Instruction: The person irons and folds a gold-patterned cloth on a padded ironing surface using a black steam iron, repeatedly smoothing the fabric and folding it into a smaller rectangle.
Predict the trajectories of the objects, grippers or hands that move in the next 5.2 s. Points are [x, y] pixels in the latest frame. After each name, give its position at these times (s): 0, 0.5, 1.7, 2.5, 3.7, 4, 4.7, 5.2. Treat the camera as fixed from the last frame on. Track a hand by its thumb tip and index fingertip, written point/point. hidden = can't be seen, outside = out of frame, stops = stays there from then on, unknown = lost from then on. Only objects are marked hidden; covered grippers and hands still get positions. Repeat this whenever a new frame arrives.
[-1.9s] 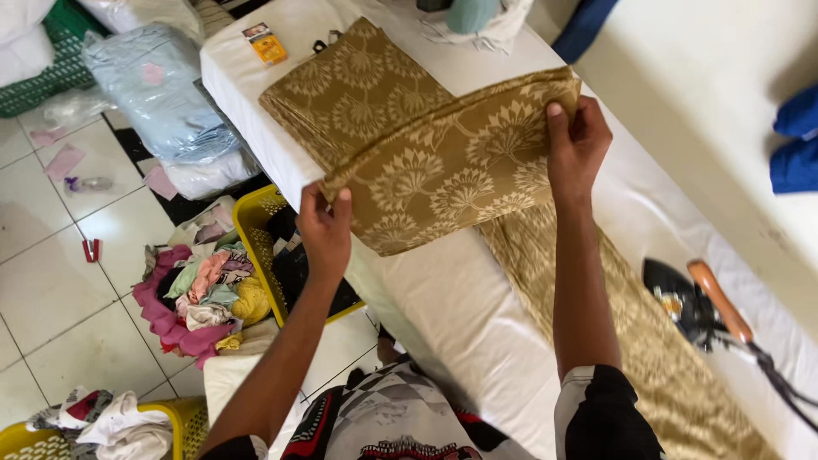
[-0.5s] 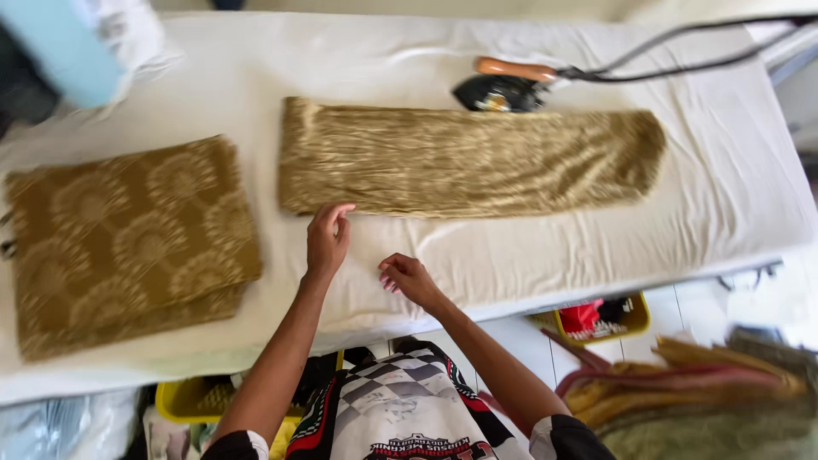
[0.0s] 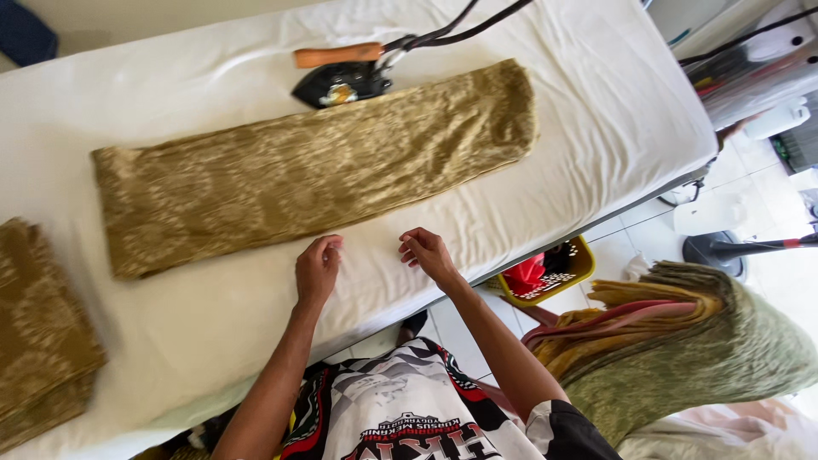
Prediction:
long gold patterned cloth: [326, 172] [326, 172] [367, 157] [378, 152] [386, 145] [388, 144] [391, 138] [396, 143]
left hand: [335, 249]/[345, 241] [416, 222]/[428, 216] [518, 79]/[505, 77] [507, 66]/[521, 62] [530, 56]/[531, 52] [535, 51]/[535, 48] [528, 55]/[528, 53] [526, 62]/[526, 59]
right hand: [405, 238]/[401, 241] [539, 150]/[541, 138] [538, 140]/[542, 140] [540, 134]/[543, 138] [546, 143]/[556, 139] [544, 149]/[554, 142] [560, 138]/[566, 129] [566, 134]/[572, 130]

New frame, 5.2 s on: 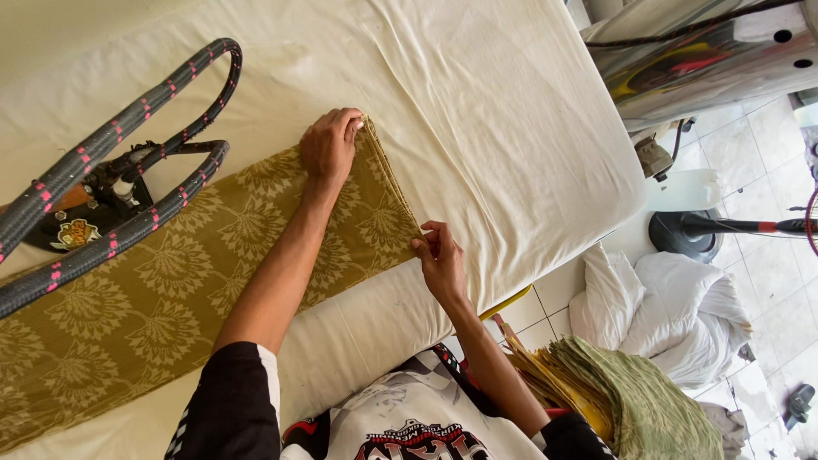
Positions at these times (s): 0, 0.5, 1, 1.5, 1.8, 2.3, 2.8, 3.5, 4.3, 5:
long gold patterned cloth: [173, 284] [171, 286] [165, 291] [145, 301] [134, 322] [110, 334] [110, 336] [122, 322] [98, 376] [108, 371]
left hand: [360, 124]/[358, 121] [367, 126]/[365, 125] [356, 173]/[364, 151] [349, 174]/[347, 142] [290, 218]/[282, 189] [105, 367]/[88, 347] outside outside outside outside
right hand: [412, 239]/[423, 230] [415, 242]/[421, 232] [363, 234]/[352, 219] [339, 237]/[352, 199] [313, 253]/[312, 217] [210, 376]/[187, 369] [301, 313]/[312, 295] [391, 239]/[410, 238] [388, 277]/[392, 286] [393, 280]/[393, 290]

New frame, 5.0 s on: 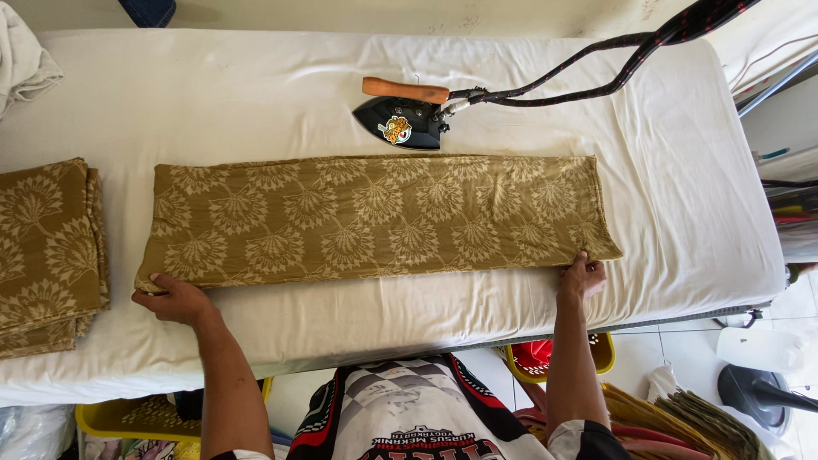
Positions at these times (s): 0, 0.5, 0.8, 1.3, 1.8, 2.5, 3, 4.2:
long gold patterned cloth: [381, 215] [380, 215] [376, 209] [383, 224] [385, 230] [381, 232] [382, 228] [376, 228]
left hand: [152, 278]/[150, 281] [151, 280]/[126, 296] [149, 289]/[125, 305] [149, 290]/[140, 293] [159, 296]/[133, 289] [330, 182]/[325, 177] [330, 166]/[323, 168] [182, 186]/[171, 181]
right hand: [585, 251]/[580, 260] [583, 251]/[578, 261] [588, 255]/[581, 266] [597, 265]/[591, 273] [605, 268]/[610, 272] [437, 175]/[432, 168] [431, 165]/[434, 167] [367, 172]/[369, 169]

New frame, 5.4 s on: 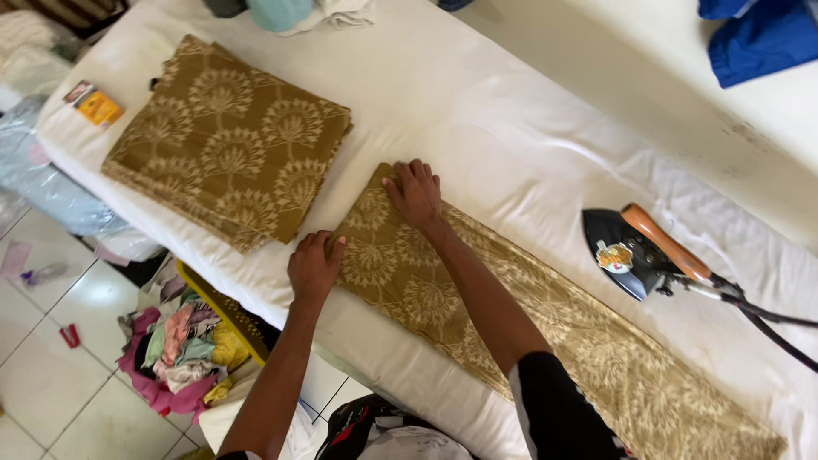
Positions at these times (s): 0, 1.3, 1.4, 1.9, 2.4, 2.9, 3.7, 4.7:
long gold patterned cloth: [511, 326] [516, 325] [519, 325] [535, 339] [551, 345] [566, 354] [592, 379] [608, 391]
left hand: [344, 238]/[331, 235] [283, 279]/[287, 276] [301, 280]/[303, 279] [434, 287]/[435, 260] [497, 311]/[497, 276] [567, 362]/[583, 335] outside outside/[811, 451]
right hand: [387, 179]/[397, 174] [348, 238]/[348, 209] [349, 247]/[348, 216] [463, 346]/[474, 315] [585, 403]/[614, 383] outside [794, 452]/[803, 456] outside

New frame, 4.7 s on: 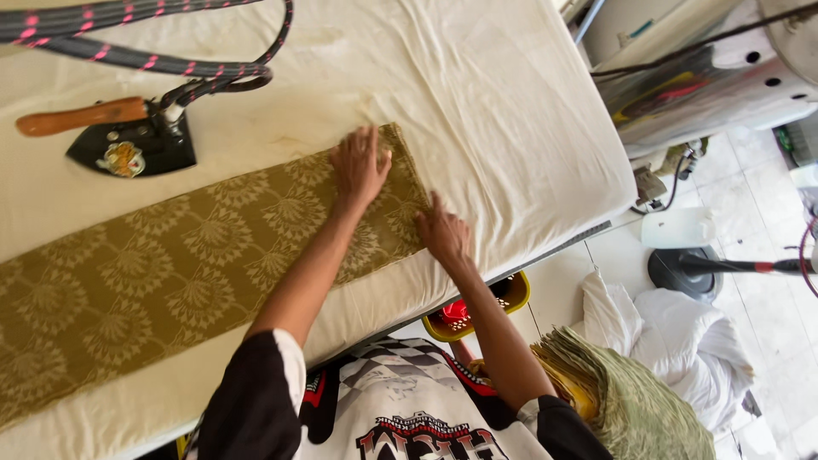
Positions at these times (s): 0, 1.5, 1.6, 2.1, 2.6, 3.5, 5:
long gold patterned cloth: [192, 271] [160, 278] [156, 279] [164, 276] [161, 282] [153, 286] [106, 301]
left hand: [386, 152]/[381, 131] [297, 234]/[285, 204] [278, 227]/[259, 196] [253, 195]/[234, 171] [251, 201]/[224, 175] [267, 212]/[248, 183] outside
right hand: [415, 213]/[433, 191] [314, 225]/[307, 192] [341, 198]/[344, 165] [362, 157]/[368, 127] [347, 177]/[354, 141] [365, 194]/[369, 161] [121, 313]/[112, 276]

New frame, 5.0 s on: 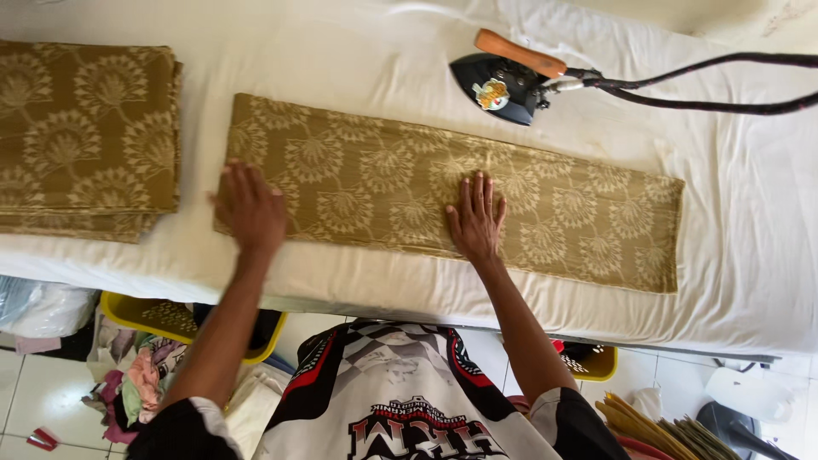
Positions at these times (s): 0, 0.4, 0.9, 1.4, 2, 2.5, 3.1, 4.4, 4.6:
long gold patterned cloth: [447, 194] [435, 191] [433, 192] [434, 189] [437, 186] [444, 196] [460, 200] [471, 194] [462, 193]
left hand: [277, 188]/[252, 161] [220, 186]/[196, 162] [238, 177]/[216, 152] [322, 136]/[311, 103] [334, 132]/[330, 102] [362, 151]/[345, 122] [478, 184]/[477, 151] [376, 146]/[352, 124] [333, 145]/[305, 124]
right hand: [441, 208]/[454, 178] [391, 207]/[399, 175] [302, 236]/[295, 199] [448, 159]/[458, 133] [381, 157]/[391, 125] [472, 173]/[485, 147] [536, 199]/[552, 169] [622, 207]/[643, 180] [614, 203]/[628, 179]

